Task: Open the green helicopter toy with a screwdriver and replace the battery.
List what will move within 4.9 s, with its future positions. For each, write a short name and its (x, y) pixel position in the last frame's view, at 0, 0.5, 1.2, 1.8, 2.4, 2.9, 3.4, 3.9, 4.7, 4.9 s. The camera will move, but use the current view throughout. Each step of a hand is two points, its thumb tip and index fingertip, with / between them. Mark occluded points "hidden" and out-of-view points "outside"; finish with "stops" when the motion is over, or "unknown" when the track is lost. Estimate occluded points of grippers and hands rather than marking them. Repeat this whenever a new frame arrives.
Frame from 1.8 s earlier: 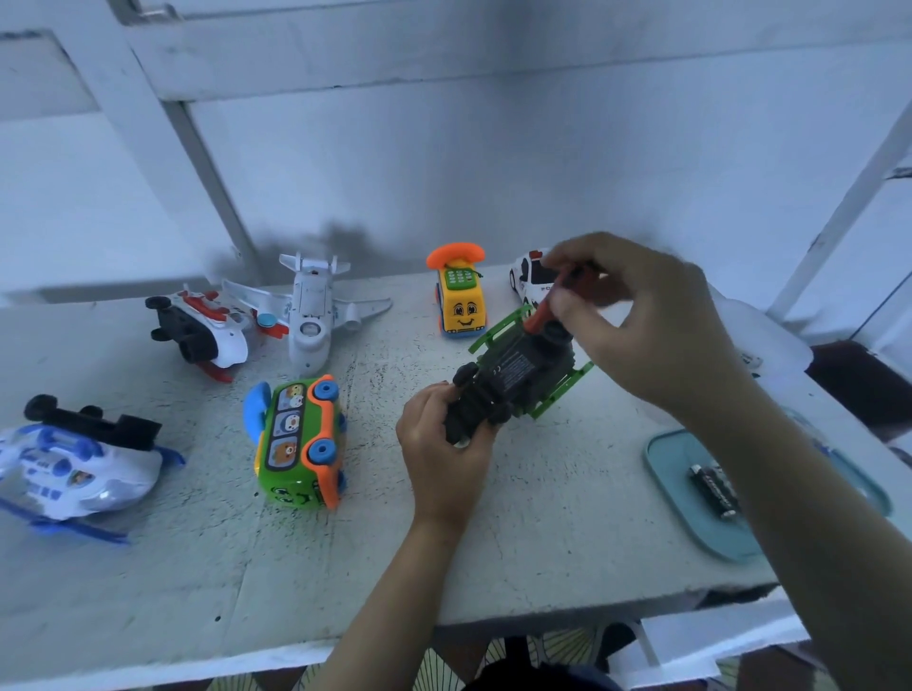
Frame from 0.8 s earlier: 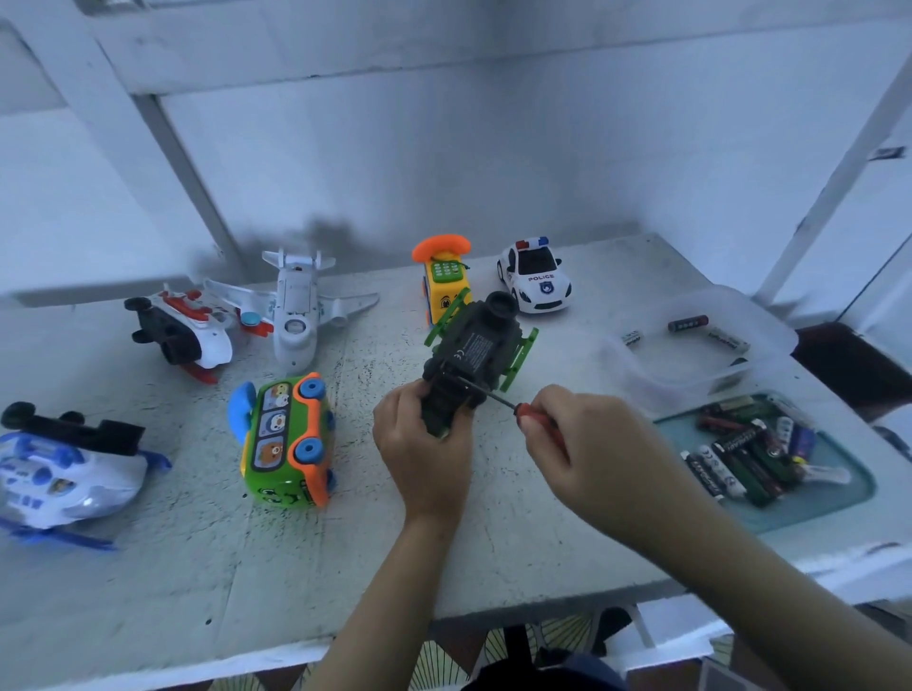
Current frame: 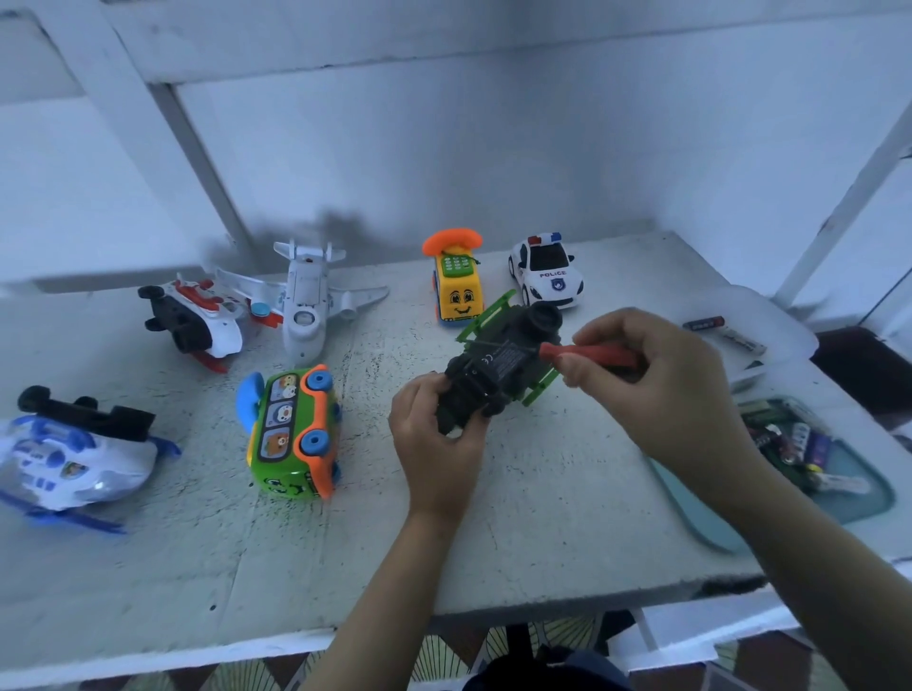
red-handled screwdriver: (563, 352) (580, 298) (544, 318) (510, 302) (511, 299) (514, 303) (519, 304) (519, 292) (523, 303) (520, 302)
right hand: (555, 363)/(570, 349) (599, 266)/(613, 238) (546, 295)/(547, 261) (511, 249)/(509, 223) (507, 240)/(492, 223) (509, 250)/(519, 196) (512, 253)/(504, 218) (537, 251)/(508, 218) (520, 262)/(528, 201) (527, 257)/(524, 199)

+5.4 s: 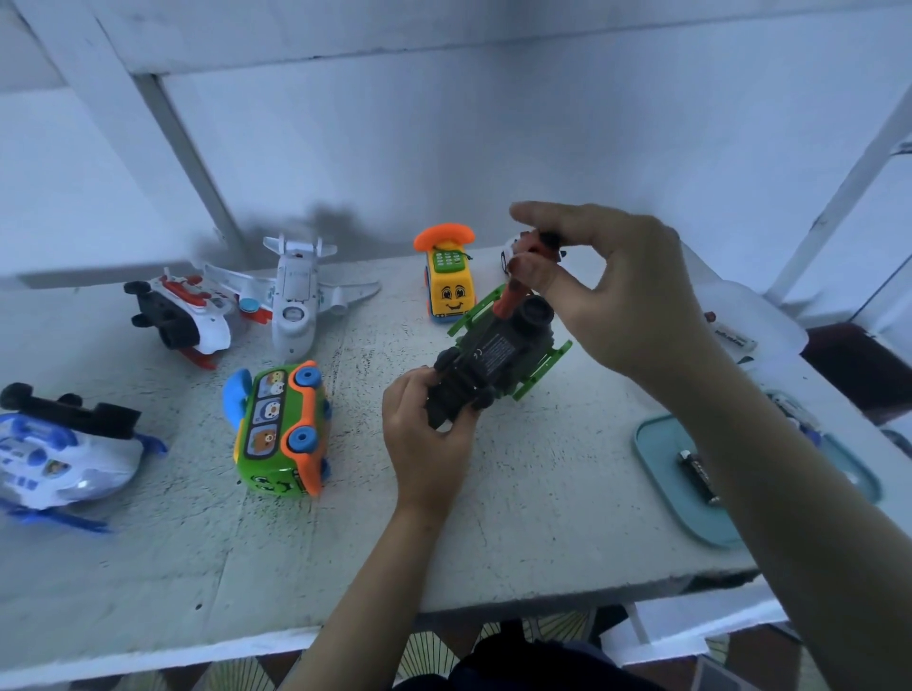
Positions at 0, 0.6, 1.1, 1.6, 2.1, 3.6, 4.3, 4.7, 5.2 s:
green toy helicopter: (492, 356) (476, 350) (460, 346) (454, 345) (458, 345) (603, 255) (666, 234) (675, 241) (701, 243)
red-handled screwdriver: (512, 296) (557, 389) (520, 412) (528, 399) (569, 341) (689, 316) (737, 313) (786, 324) (782, 293)
left hand: (479, 401)/(447, 381) (468, 402)/(434, 381) (455, 397)/(427, 383) (450, 396)/(422, 381) (458, 392)/(420, 374) (566, 294)/(554, 258) (635, 265)/(631, 238) (641, 266)/(640, 248) (663, 261)/(665, 245)
right hand: (513, 250)/(510, 204) (535, 388)/(546, 397) (510, 410)/(522, 422) (514, 397)/(526, 409) (562, 339)/(571, 355) (688, 320)/(689, 328) (733, 315)/(744, 328) (786, 328)/(800, 339) (781, 293)/(787, 305)

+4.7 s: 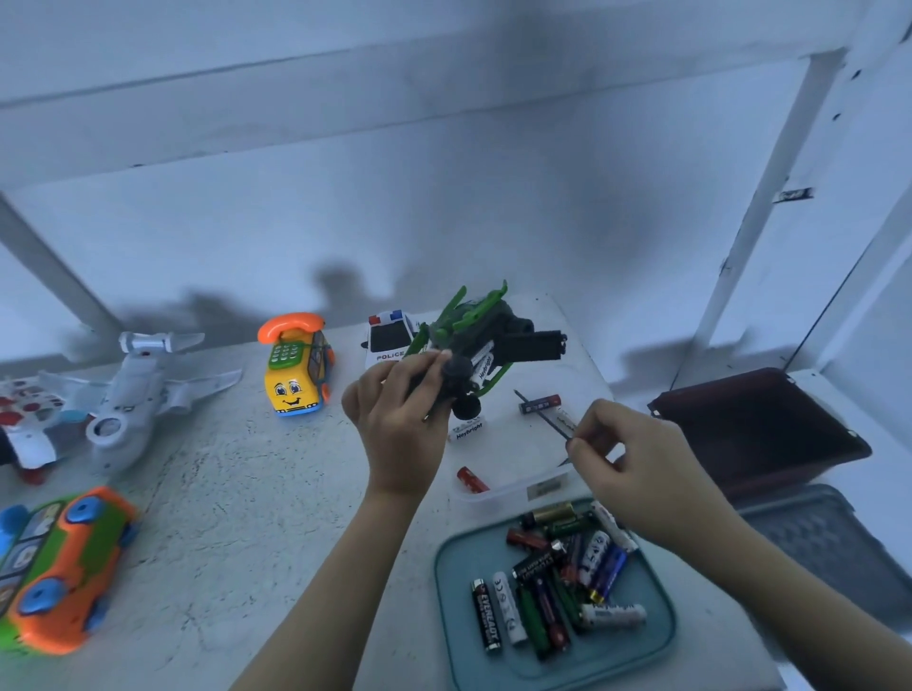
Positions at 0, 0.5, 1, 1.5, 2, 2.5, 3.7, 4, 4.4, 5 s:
green toy helicopter: (475, 339) (493, 344) (487, 343) (493, 342) (493, 338) (481, 326) (490, 312) (487, 317) (487, 321) (485, 331)
red-handled screwdriver: (567, 437) (562, 402) (575, 379) (574, 398) (547, 401) (540, 399) (516, 392) (527, 404) (561, 370) (580, 370)
white battery with dark markings: (480, 353) (480, 353) (480, 353) (480, 353) (480, 353) (480, 353) (480, 353) (480, 353) (480, 353) (492, 337)
left hand: (441, 367)/(438, 349) (456, 364)/(454, 349) (441, 382)/(435, 342) (453, 372)/(451, 340) (459, 372)/(447, 339) (446, 365)/(441, 333) (458, 345)/(449, 321) (452, 348)/(448, 326) (446, 353)/(436, 327) (442, 357)/(437, 331)
right hand: (570, 441)/(578, 457) (563, 402)/(565, 416) (578, 378)/(575, 394) (570, 400)/(573, 415) (537, 400)/(542, 411) (537, 409)/(539, 420) (516, 390)/(519, 408) (525, 410)/(521, 422) (566, 371)/(560, 383) (586, 376)/(580, 385)

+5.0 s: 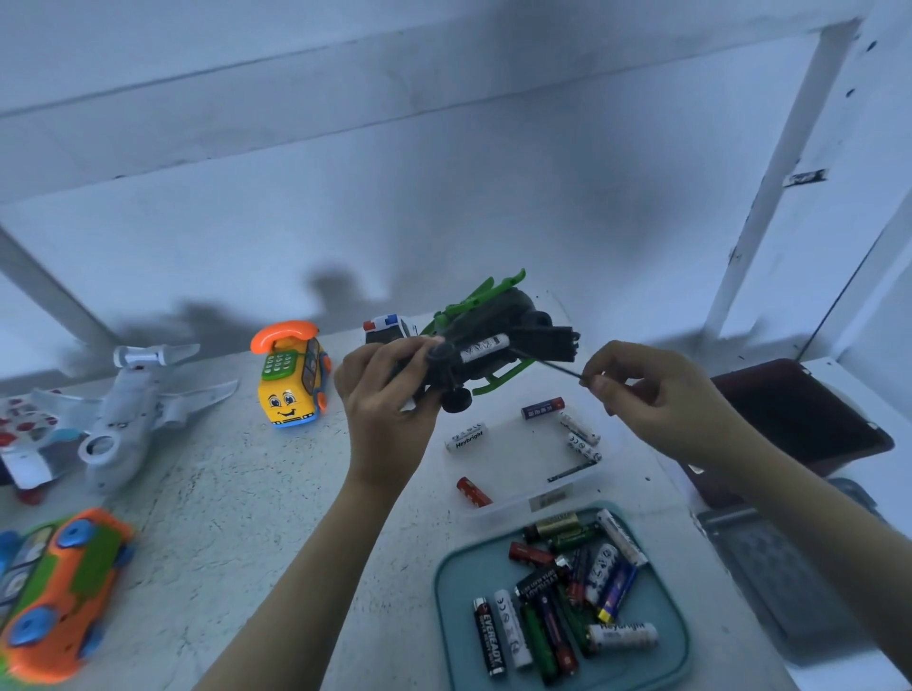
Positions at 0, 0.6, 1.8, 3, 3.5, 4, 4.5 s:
green toy helicopter: (480, 336) (490, 341) (505, 343) (489, 341) (496, 340) stops
red-handled screwdriver: (581, 376) (587, 390) (582, 383) (555, 402) (554, 409) (562, 402) (553, 404)
white battery with dark markings: (484, 348) (501, 378) (539, 481) stops
black battery with silver end: hidden hidden (502, 363) (502, 363) (502, 363) (499, 386) (497, 396)
left hand: (436, 366)/(431, 338) (452, 369)/(454, 347) (466, 372)/(463, 344) (454, 365)/(452, 346) (456, 365)/(452, 346) (457, 370)/(458, 349) (459, 374)/(458, 353)
right hand: (589, 381)/(582, 392) (580, 390)/(585, 404) (590, 390)/(578, 402) (549, 399)/(543, 412) (550, 411)/(550, 426) (551, 401)/(552, 414) (548, 406)/(538, 410)

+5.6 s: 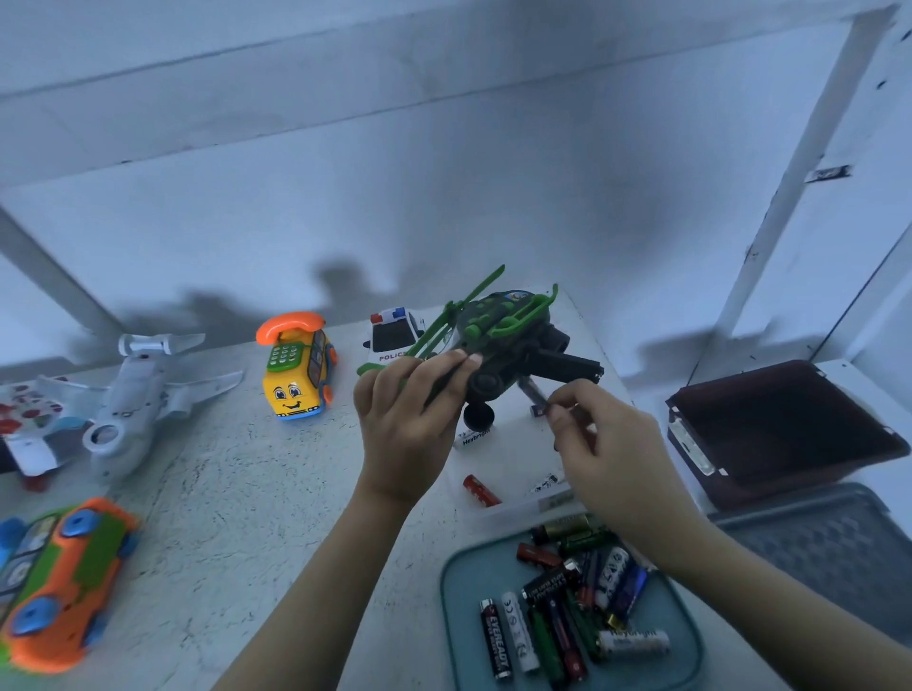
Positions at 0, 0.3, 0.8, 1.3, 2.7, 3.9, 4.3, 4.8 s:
green toy helicopter: (499, 336) (487, 342) (426, 375) (308, 457) (293, 569) (268, 587) stops
red-handled screwdriver: (556, 410) (556, 411) (536, 461) (426, 577) hidden outside stops
black battery with silver end: (532, 392) (551, 454) stops
black Eveready battery: (496, 640) (496, 640) (496, 640) (496, 640) (317, 650) hidden (395, 512) (286, 545)
left hand: (463, 364)/(464, 347) (442, 364)/(440, 348) (403, 412)/(366, 398) (277, 497)/(266, 488) (262, 624)/(254, 552) (253, 615)/(255, 551) (239, 613)/(244, 550) (245, 616)/(253, 559)
right hand: (552, 411)/(545, 425) (558, 412)/(555, 431) (533, 467)/(530, 464) (413, 556)/(420, 551) (285, 690)/(261, 668) (248, 611)/(268, 501) (327, 518)/(379, 454) (253, 554)/(259, 504)

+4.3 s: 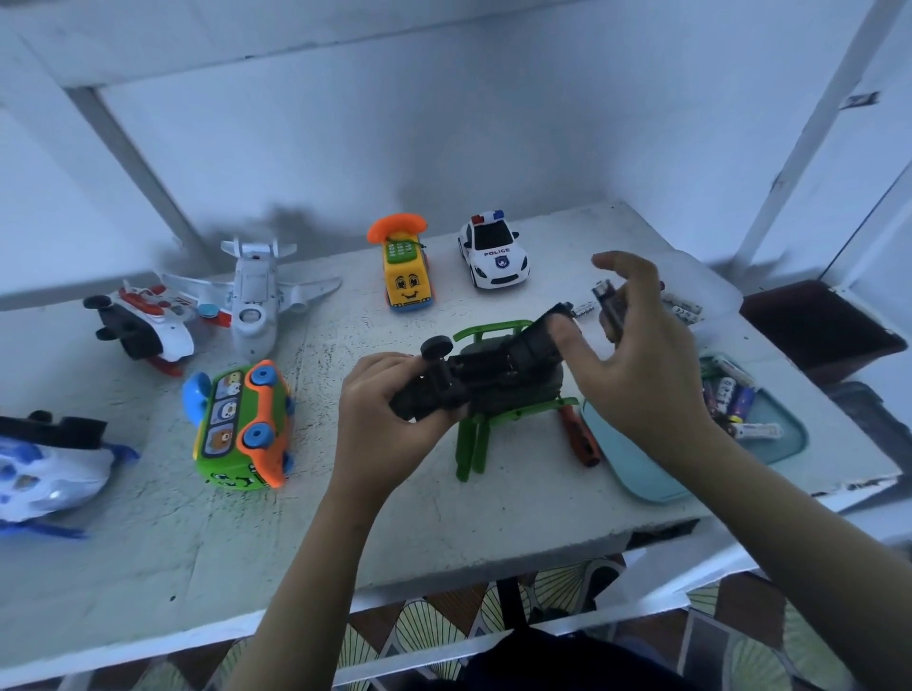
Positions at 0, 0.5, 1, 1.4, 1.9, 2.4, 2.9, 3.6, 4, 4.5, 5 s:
green toy helicopter: (487, 378) (483, 387) (467, 384) (468, 386) (471, 381) (469, 385) (485, 374) (498, 374) (479, 384) stops
black Eveready battery: (611, 303) (525, 332) (485, 353) (488, 375) (481, 382) (476, 387) (489, 377) (489, 377) (489, 377) hidden hidden
white battery with blue lettering: hidden hidden hidden hidden hidden hidden hidden hidden (511, 362) (477, 386) (500, 379)
left hand: (468, 400)/(452, 365) (477, 400)/(461, 371) (469, 401)/(453, 372) (469, 402)/(452, 368) (470, 398)/(453, 367) (467, 404)/(452, 375) (475, 397)/(456, 367) (475, 395)/(464, 357) (468, 409)/(447, 375) (460, 412)/(443, 388) (479, 402)/(460, 373)
right hand: (560, 309)/(592, 265) (505, 336)/(496, 306) (487, 363)/(474, 334) (487, 370)/(476, 370) (500, 389)/(475, 377) (499, 395)/(482, 396) (558, 367)/(531, 334) (613, 389)/(626, 401) (504, 375)/(520, 348) (490, 392)/(472, 381) (496, 404)/(476, 379)

